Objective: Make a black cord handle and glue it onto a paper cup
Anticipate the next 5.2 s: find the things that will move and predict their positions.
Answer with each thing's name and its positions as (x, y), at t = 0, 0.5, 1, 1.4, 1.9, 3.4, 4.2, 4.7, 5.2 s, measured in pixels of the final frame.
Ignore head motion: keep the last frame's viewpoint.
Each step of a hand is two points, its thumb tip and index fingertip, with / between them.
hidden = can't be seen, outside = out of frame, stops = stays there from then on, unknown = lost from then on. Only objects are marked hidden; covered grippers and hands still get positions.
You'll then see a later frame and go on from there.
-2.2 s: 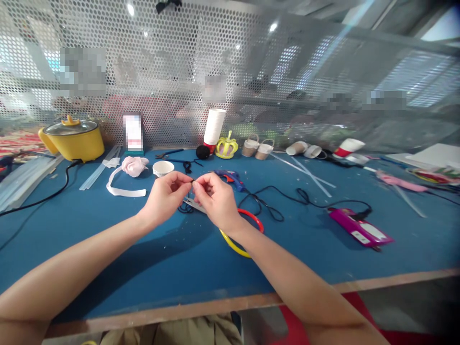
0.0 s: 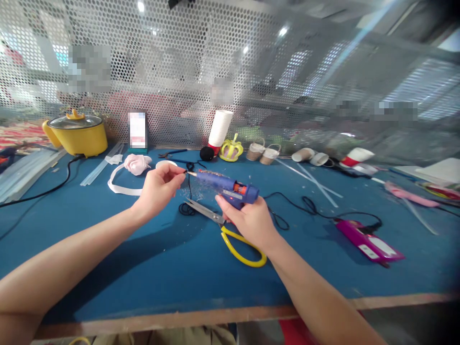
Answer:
short black cord piece: (185, 172) (185, 172) (185, 172) (170, 192) (165, 195) (166, 192) (160, 191) stops
blue hot glue gun: (227, 187) (227, 187) (229, 187) (229, 186) (232, 186) (243, 171) (229, 177) (236, 179) (236, 179)
scissors with red and yellow handles: (221, 221) (221, 221) (221, 221) (221, 221) (221, 221) (221, 221) (221, 221) (224, 222) (234, 232)
left hand: (186, 176)/(184, 175) (185, 177)/(183, 175) (184, 175)/(182, 174) (185, 175)/(182, 173) (184, 175)/(180, 173) (187, 174)/(181, 173) (182, 168)/(176, 167) stops
right hand: (217, 198)/(223, 209) (217, 197)/(223, 208) (219, 196)/(221, 205) (219, 197)/(220, 203) (221, 196)/(224, 207) (231, 182)/(230, 185) (232, 177)/(237, 177) (223, 230)/(222, 219) (236, 243)/(229, 224)

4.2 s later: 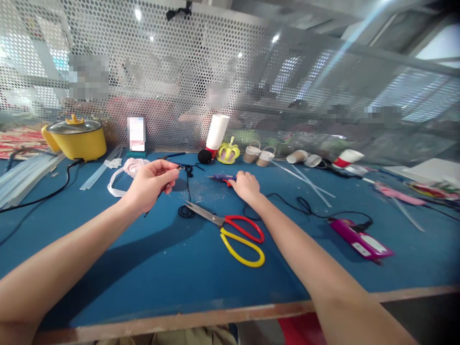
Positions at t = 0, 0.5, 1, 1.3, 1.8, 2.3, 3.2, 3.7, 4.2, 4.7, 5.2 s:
short black cord piece: (160, 194) (162, 190) (161, 192) (162, 193) (163, 194) (161, 187) (171, 205) (173, 205) (175, 204) (187, 189) (188, 188)
scissors with red and yellow handles: (224, 223) (223, 223) (234, 233) (256, 226) stops
long tangled black yarn strand: (185, 211) (185, 211) (188, 212) (206, 210) (206, 210) (177, 214) stops
left hand: (182, 171)/(176, 171) (181, 172)/(176, 171) (181, 171)/(176, 171) (181, 173)/(177, 172) (183, 175)/(178, 173) (179, 171)/(174, 170) (191, 182)/(186, 184) (195, 186)/(190, 187) (196, 186)/(191, 187) (193, 187)/(190, 187) (192, 188)/(185, 189)
right hand: (229, 180)/(235, 179) (222, 231)/(221, 221) (235, 244)/(227, 225) (257, 236)/(248, 216) (220, 218)/(220, 206) (202, 206)/(203, 194) (216, 158)/(191, 174) (212, 170)/(190, 181) (210, 173)/(192, 182) stops

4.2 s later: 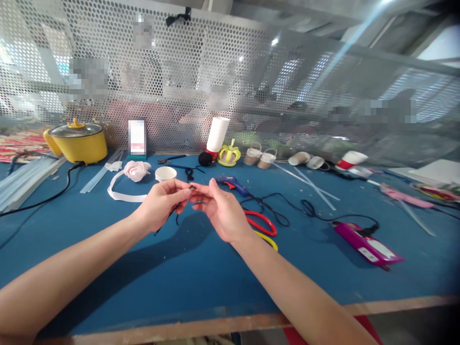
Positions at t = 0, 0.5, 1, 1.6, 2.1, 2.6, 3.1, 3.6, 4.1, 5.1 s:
short black cord piece: (174, 208) (187, 193) (188, 192) (191, 191) (192, 188) (191, 188) (190, 189) (177, 211) (192, 186) (190, 187)

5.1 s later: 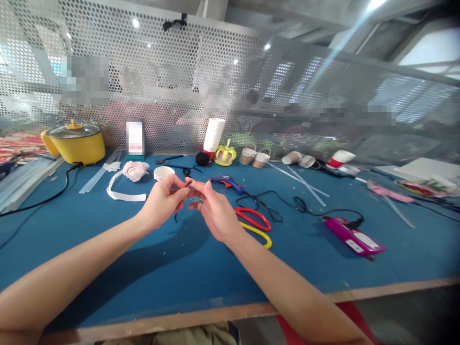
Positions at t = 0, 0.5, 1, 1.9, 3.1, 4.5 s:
right hand: (207, 180)/(186, 181) (210, 179)/(187, 179) (208, 182)/(186, 181) (205, 186)/(184, 180) (202, 188)/(183, 182) (206, 187)/(188, 183)

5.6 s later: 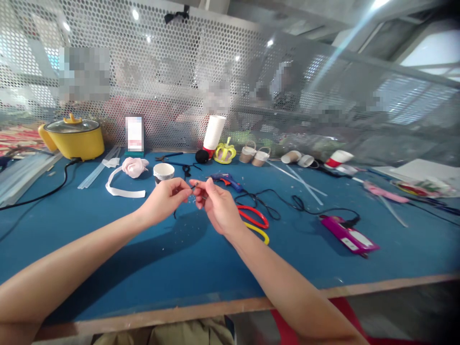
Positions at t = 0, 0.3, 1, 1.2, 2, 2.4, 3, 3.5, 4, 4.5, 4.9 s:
short black cord piece: (193, 188) (195, 192) (192, 186) (192, 186) (191, 185) (190, 185) (193, 190) (193, 196) (195, 197) (195, 199) (192, 192)
left hand: (192, 190)/(188, 197) (194, 196)/(191, 202) (192, 191)/(188, 196) (191, 191)/(188, 196) (187, 189)/(186, 191) (186, 188)/(185, 192) (190, 193)/(189, 197) (189, 196)/(188, 202) (191, 199)/(190, 203) (190, 199)/(190, 206) (180, 198)/(184, 202)
right hand: (208, 178)/(192, 186) (197, 186)/(196, 193) (207, 179)/(211, 199) (201, 184)/(205, 195) (196, 191)/(200, 195) (202, 183)/(203, 194) (223, 182)/(217, 177) (193, 195)/(196, 195) (195, 190)/(201, 206) (197, 186)/(204, 208) (202, 186)/(208, 197)

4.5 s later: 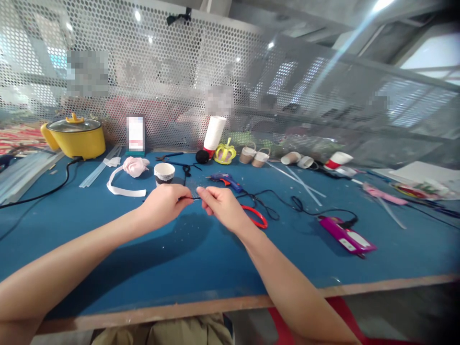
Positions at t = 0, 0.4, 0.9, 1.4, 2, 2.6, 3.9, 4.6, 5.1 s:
short black cord piece: (195, 198) (192, 192) (188, 197) (190, 191) (192, 190) (194, 188) (196, 185) (185, 184) (194, 190)
left hand: (191, 199)/(190, 205) (181, 197)/(184, 201) (178, 196)/(181, 206) (172, 198)/(182, 199) (183, 193)/(183, 198) (191, 194)/(190, 205) (194, 197)/(193, 196) (192, 191)/(191, 190) (185, 177)/(186, 181)
right hand: (198, 186)/(205, 208) (203, 185)/(208, 197) (195, 199)/(193, 197) (200, 193)/(195, 193) (200, 188)/(201, 191) (205, 187)/(201, 188) (202, 188)/(195, 187) (192, 194)/(193, 196) (201, 189)/(202, 190)

